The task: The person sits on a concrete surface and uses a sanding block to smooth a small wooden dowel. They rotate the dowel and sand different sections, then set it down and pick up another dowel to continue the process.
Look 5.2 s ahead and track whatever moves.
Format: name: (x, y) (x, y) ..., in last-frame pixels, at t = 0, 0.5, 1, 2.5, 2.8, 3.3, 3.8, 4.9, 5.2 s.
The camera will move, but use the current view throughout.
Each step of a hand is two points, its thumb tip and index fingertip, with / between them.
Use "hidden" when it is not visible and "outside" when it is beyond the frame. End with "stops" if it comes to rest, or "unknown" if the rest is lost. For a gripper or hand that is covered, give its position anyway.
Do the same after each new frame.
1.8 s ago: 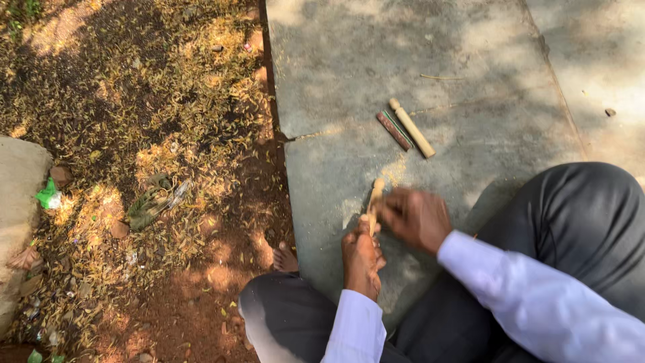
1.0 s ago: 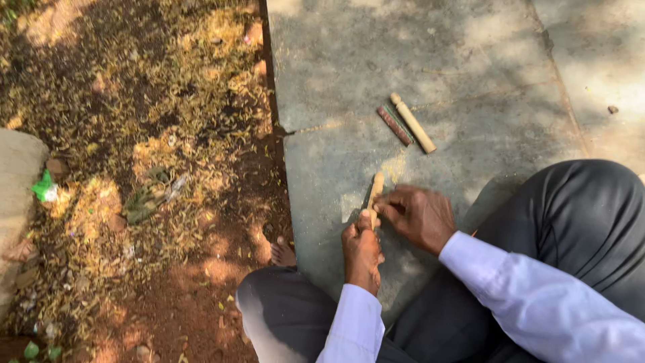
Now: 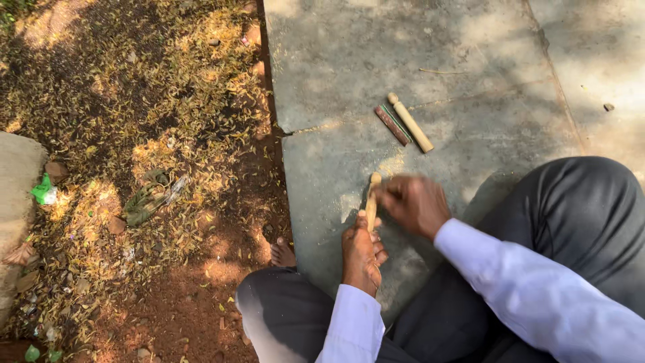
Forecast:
right hand: (378, 194)/(377, 191) (377, 196)/(374, 193) (381, 192)/(382, 189) (381, 189)/(382, 184) (380, 195)/(381, 194) (380, 194)/(381, 190) (378, 201)/(378, 196) (379, 200)/(380, 195) (380, 196)/(387, 199)

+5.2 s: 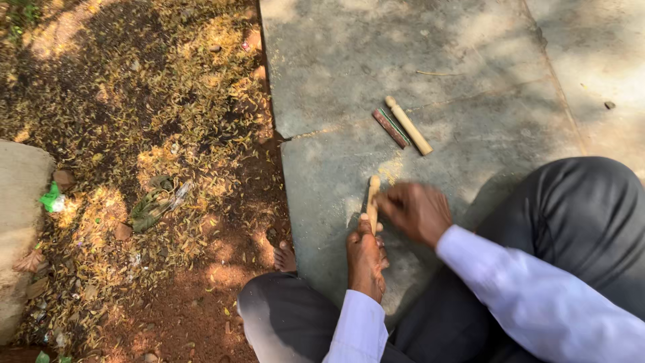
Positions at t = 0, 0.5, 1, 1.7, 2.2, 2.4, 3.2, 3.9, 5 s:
right hand: (379, 198)/(386, 201) (376, 202)/(383, 204) (379, 193)/(380, 191) (378, 192)/(380, 187) (374, 198)/(375, 193) (376, 196)/(374, 193) (378, 194)/(379, 190) (379, 193)/(382, 190) (378, 196)/(380, 197)

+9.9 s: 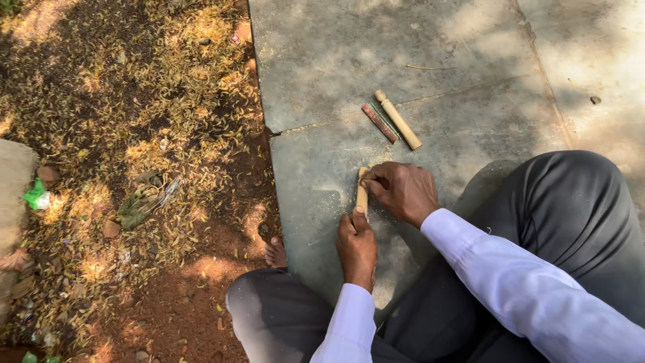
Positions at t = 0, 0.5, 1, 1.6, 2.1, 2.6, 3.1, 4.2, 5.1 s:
left hand: (358, 210)/(366, 227) (363, 208)/(367, 223) (366, 212)/(364, 222) (366, 212)/(369, 222) (358, 213)/(370, 221) (358, 211)/(370, 224) (358, 207)/(369, 211) (360, 213)/(375, 220) (358, 211)/(377, 221)
right hand: (372, 190)/(373, 185) (371, 197)/(370, 191) (376, 193)/(379, 192) (374, 183)/(377, 180) (375, 205)/(371, 202) (370, 188)/(374, 188) (372, 195)/(371, 188) (372, 201)/(372, 195) (372, 194)/(375, 193)

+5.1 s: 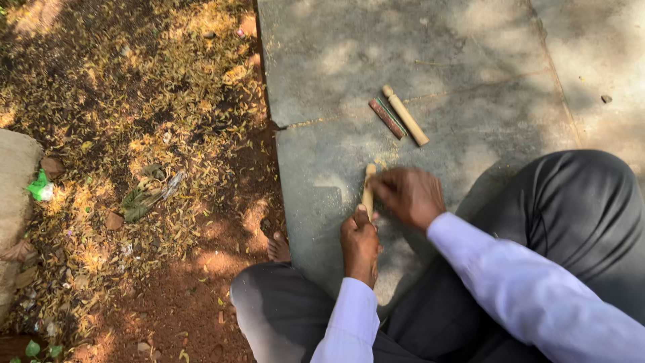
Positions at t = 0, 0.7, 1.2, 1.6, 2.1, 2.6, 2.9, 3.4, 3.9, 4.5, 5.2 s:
left hand: (361, 207)/(379, 218) (360, 205)/(372, 217) (366, 209)/(368, 223) (366, 208)/(365, 224) (368, 208)/(364, 220) (366, 208)/(364, 218) (364, 206)/(366, 214) (367, 208)/(377, 208) (369, 205)/(373, 199) (370, 209)/(367, 203) (369, 210)/(365, 205)
right hand: (376, 190)/(378, 190) (374, 189)/(376, 187) (376, 188)/(379, 185) (378, 186)/(379, 182) (372, 195)/(372, 190) (378, 187)/(378, 181) (377, 179)/(380, 175) (379, 183)/(381, 178) (376, 195)/(377, 187) (380, 189)/(383, 184) (380, 185)/(384, 182)

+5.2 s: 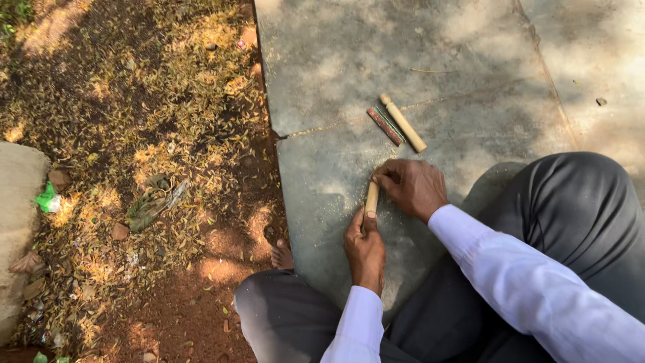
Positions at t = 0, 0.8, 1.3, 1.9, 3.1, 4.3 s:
left hand: (369, 213)/(366, 208) (370, 212)/(366, 207) (370, 212)/(370, 206) (368, 211)/(380, 217) (364, 215)/(376, 212) (362, 216)/(374, 214)
right hand: (380, 187)/(384, 185) (380, 190)/(384, 184) (377, 201)/(378, 194) (378, 186)/(379, 181) (374, 197)/(372, 191) (373, 198)/(372, 190)

